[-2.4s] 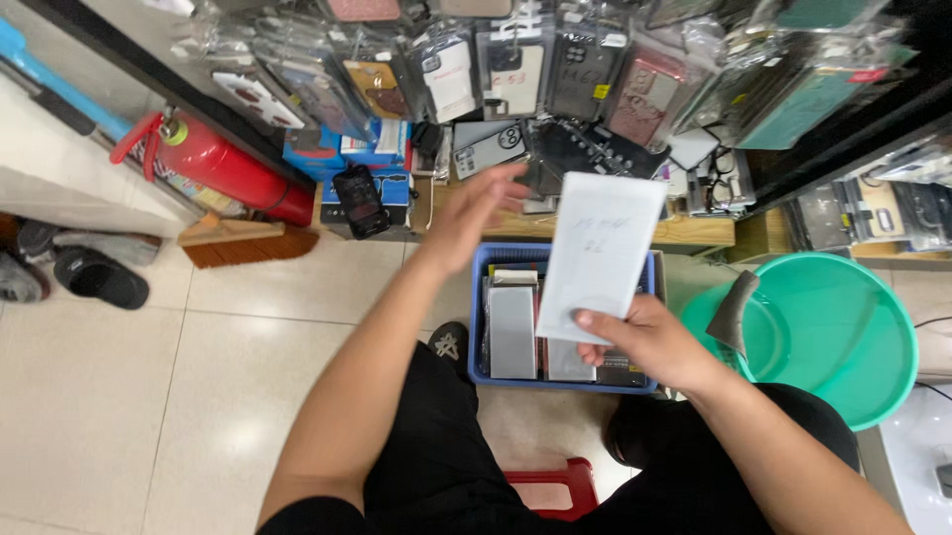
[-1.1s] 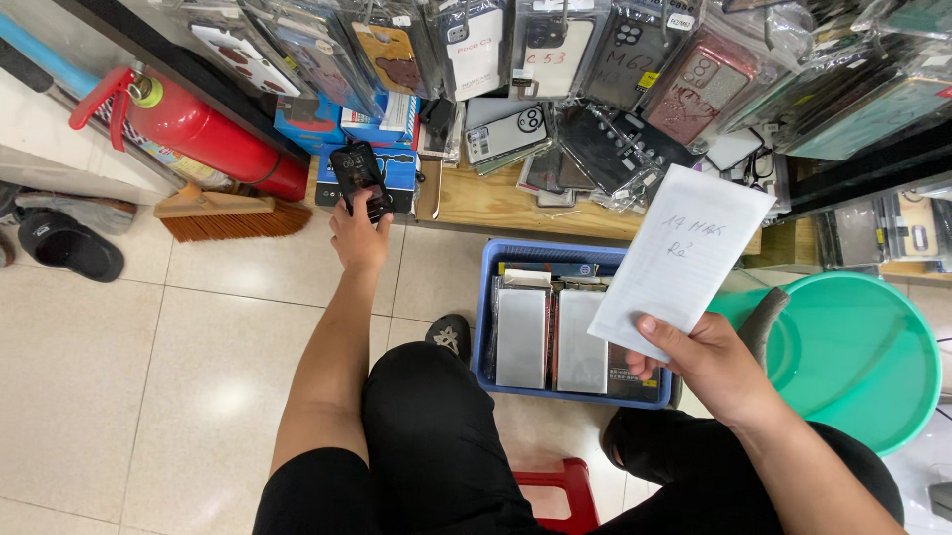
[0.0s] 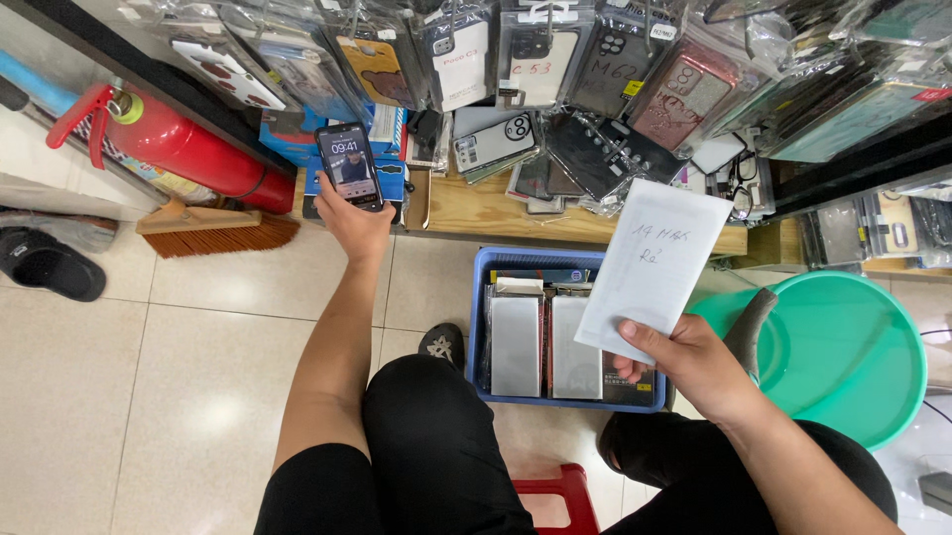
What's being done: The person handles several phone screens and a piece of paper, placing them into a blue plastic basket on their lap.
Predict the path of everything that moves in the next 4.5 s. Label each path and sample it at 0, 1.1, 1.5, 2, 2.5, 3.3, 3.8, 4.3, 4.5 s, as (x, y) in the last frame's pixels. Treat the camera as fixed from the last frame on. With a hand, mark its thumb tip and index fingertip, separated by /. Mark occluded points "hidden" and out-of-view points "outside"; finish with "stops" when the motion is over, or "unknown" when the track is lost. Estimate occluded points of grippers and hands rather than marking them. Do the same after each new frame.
black smartphone: (350, 168) (418, 207) stops
white paper sleeve with handwriting: (652, 272) (586, 335) (629, 338) (666, 414) (657, 451) (683, 489) (669, 464) (654, 444) (641, 428)
black screen protector with eagle logo: hidden hidden hidden (699, 305) (704, 339) (778, 353) (749, 346) (658, 429) (647, 418)
left hand: (385, 207)/(321, 175) (560, 278)/(626, 250) (601, 314)/(694, 330) (652, 359)/(717, 374) (633, 388)/(722, 426) (683, 468)/(746, 472) (656, 392)/(747, 444) (627, 361)/(713, 399) (615, 358)/(694, 389)
right hand: (620, 327)/(617, 356) (561, 394)/(560, 411) (610, 399)/(602, 397) (756, 337)/(688, 299) (776, 354)/(672, 288) (932, 266)/(836, 251) (911, 254)/(808, 241) (724, 314)/(653, 319) (781, 338)/(682, 276)

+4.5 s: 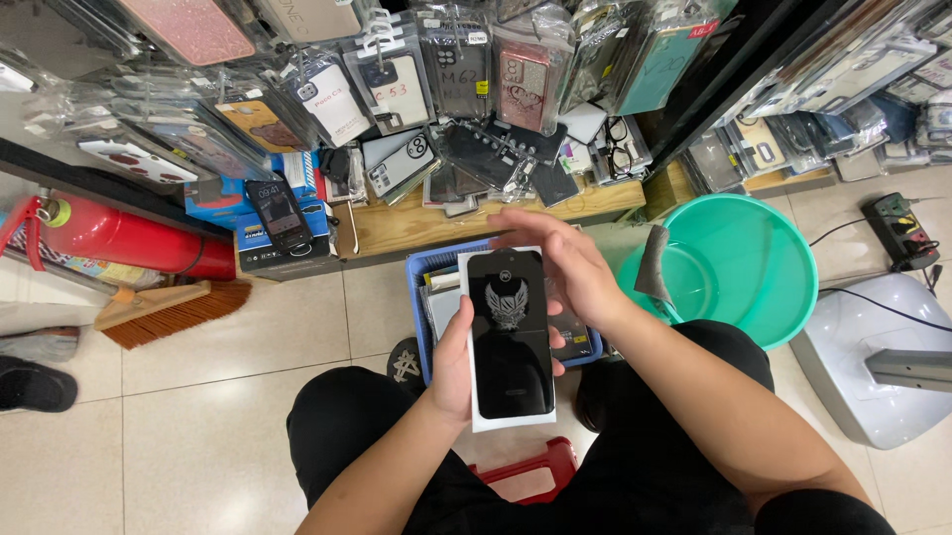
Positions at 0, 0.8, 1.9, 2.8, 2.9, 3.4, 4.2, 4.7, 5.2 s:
white paper sleeve with handwriting: (507, 342) (461, 317) (462, 336) (456, 279) (467, 273) (468, 314) (459, 276) (484, 291) (481, 323)
black screen protector with eagle logo: (510, 333) (469, 309) (503, 331) (493, 326) (502, 331) (470, 304) (491, 313) (514, 331) (491, 314)
left hand: (470, 292)/(543, 300) (409, 269)/(483, 251) (464, 293)/(533, 297) (452, 286)/(532, 301) (462, 292)/(537, 318) (427, 273)/(486, 264) (454, 287)/(484, 273) (472, 299)/(544, 308) (446, 292)/(523, 300)
right hand: (555, 232)/(499, 213) (497, 409)/(451, 341) (545, 296)/(505, 236) (525, 358)/(465, 298) (535, 332)/(478, 271) (511, 376)/(466, 304) (504, 374)/(453, 314) (532, 318)/(497, 244) (535, 297)/(510, 219)

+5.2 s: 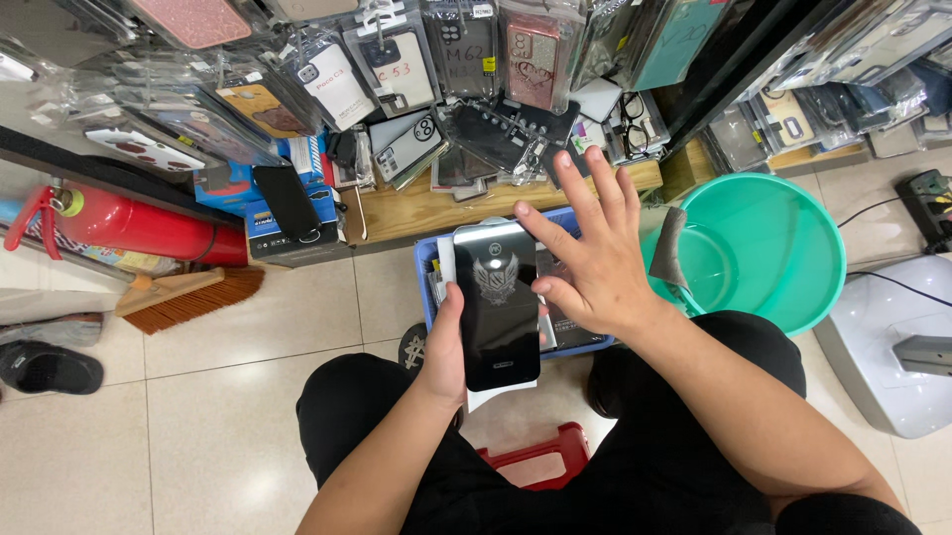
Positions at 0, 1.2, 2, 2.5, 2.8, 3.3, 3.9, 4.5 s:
white paper sleeve with handwriting: (486, 315) (391, 277) (398, 289) (400, 294) (413, 294) (460, 309) (506, 339) (453, 318)
black screen protector with eagle logo: (497, 306) (396, 248) (401, 262) (410, 264) (434, 269) (489, 296) (544, 330) (455, 278)
left hand: (450, 283)/(531, 291) (343, 229)/(395, 194) (336, 244)/(402, 205) (350, 247)/(423, 212) (384, 246)/(437, 209) (466, 291)/(460, 204) (544, 376)/(557, 258) (405, 259)/(478, 235)
right hand: (541, 290)/(515, 208) (506, 355)/(461, 289) (507, 387)/(466, 319) (505, 404)/(463, 335) (506, 429)/(452, 368) (535, 373)/(477, 321) (582, 296)/(525, 238) (520, 333)/(482, 258)

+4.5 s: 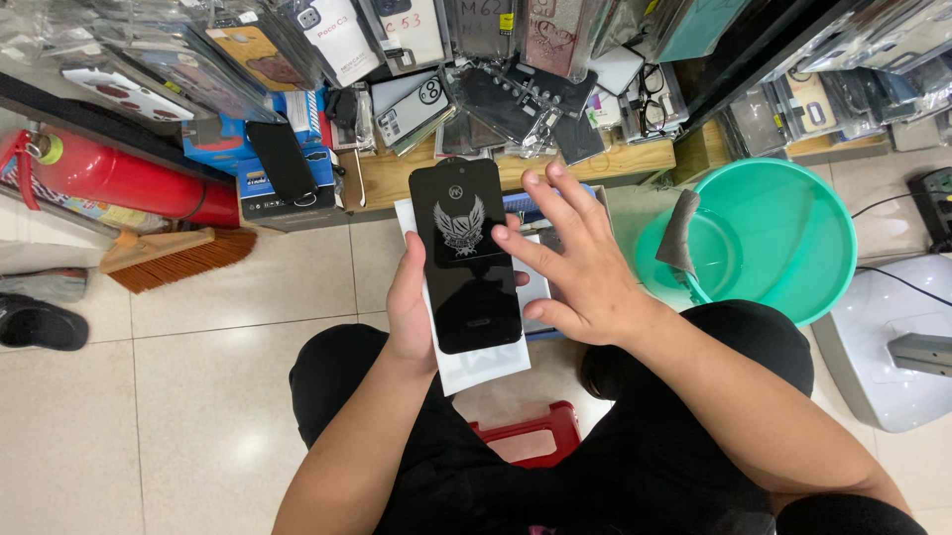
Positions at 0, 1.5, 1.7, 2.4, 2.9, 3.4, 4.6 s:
white paper sleeve with handwriting: (461, 297) (489, 288) (474, 269) (497, 273) (500, 278) (499, 280) (505, 261)
black screen protector with eagle logo: (466, 254) (568, 240) (626, 229) (624, 236) (623, 228) (624, 237) (597, 255)
left hand: (414, 231)/(493, 210) (495, 267)/(490, 204) (455, 243)/(475, 224) (497, 241)/(488, 271) (500, 248)/(491, 269) (503, 249)/(493, 266) (510, 261)/(498, 272)
right hand: (534, 317)/(496, 234) (628, 196)/(595, 133) (702, 146)/(610, 111) (705, 180)/(609, 128) (695, 154)/(603, 124) (718, 179)/(608, 129) (634, 216)/(571, 160)

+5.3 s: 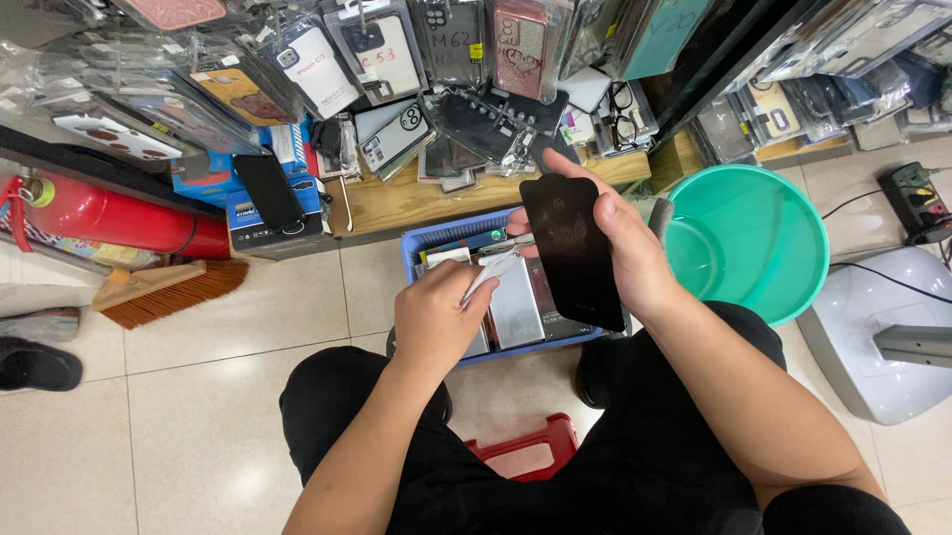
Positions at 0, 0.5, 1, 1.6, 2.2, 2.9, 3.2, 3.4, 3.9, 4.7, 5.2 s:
white paper sleeve with handwriting: (489, 278) (490, 321) (480, 280) (487, 287) (484, 319) (493, 315) (497, 309) (489, 304) (430, 279) (510, 291) (447, 277)
black screen protector with eagle logo: (571, 253) (575, 245) (575, 218) (557, 225) (499, 242) hidden hidden hidden hidden hidden hidden
left hand: (488, 281)/(486, 277) (484, 274)/(489, 262) (489, 267)/(493, 264) (493, 271)/(495, 272) (482, 270)/(479, 285) (494, 264)/(490, 259) (505, 279)/(496, 277) (497, 271)/(484, 275) (340, 212)/(375, 210) (498, 271)/(488, 284) (413, 227)/(418, 238)
right hand: (599, 197)/(545, 155) (622, 180)/(567, 137) (653, 160)/(618, 134) (619, 172)/(619, 154) (510, 264)/(501, 212) (497, 279)/(491, 248) (508, 274)/(503, 253) (499, 270)/(495, 227) (456, 356)/(460, 371) (511, 230)/(520, 245) (504, 214)/(499, 226)

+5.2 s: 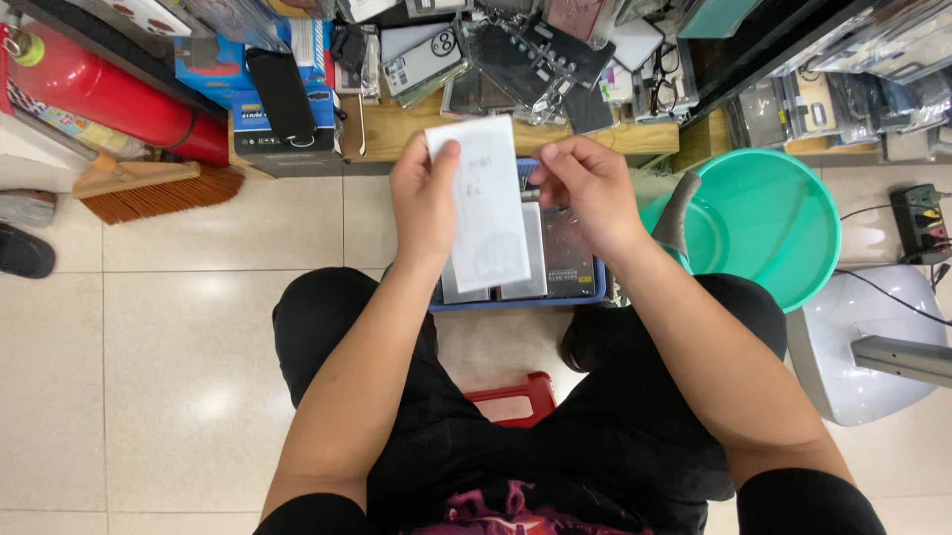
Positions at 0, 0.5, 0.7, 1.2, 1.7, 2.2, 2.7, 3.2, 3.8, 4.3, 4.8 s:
white paper sleeve with handwriting: (479, 204) (475, 213) (469, 249) (460, 253) stops
plain white paper sleeve: (531, 253) (531, 253) (531, 253) (531, 253) (507, 259) (516, 255) hidden hidden hidden hidden hidden
black screen protector with round logo: hidden hidden hidden hidden hidden hidden hidden hidden (450, 115) (446, 105) (604, 208)
left hand: (453, 144)/(456, 157) (402, 130)/(403, 118) (403, 139)/(394, 126) (414, 144)/(404, 131) (419, 146)/(411, 134) (426, 149)/(418, 135) (498, 190)/(530, 174) (448, 167)/(570, 207) (411, 170)/(517, 172) (462, 193)/(497, 148) (578, 293)/(620, 260)
right hand: (547, 148)/(539, 161) (492, 224)/(499, 242) (488, 259)/(500, 269) (480, 262)/(487, 263) (500, 252)/(540, 226) (524, 234)/(535, 234) (505, 243)/(509, 261) (492, 289)/(504, 302) (489, 282)/(482, 293) (505, 286)/(500, 297) (639, 240)/(543, 163)

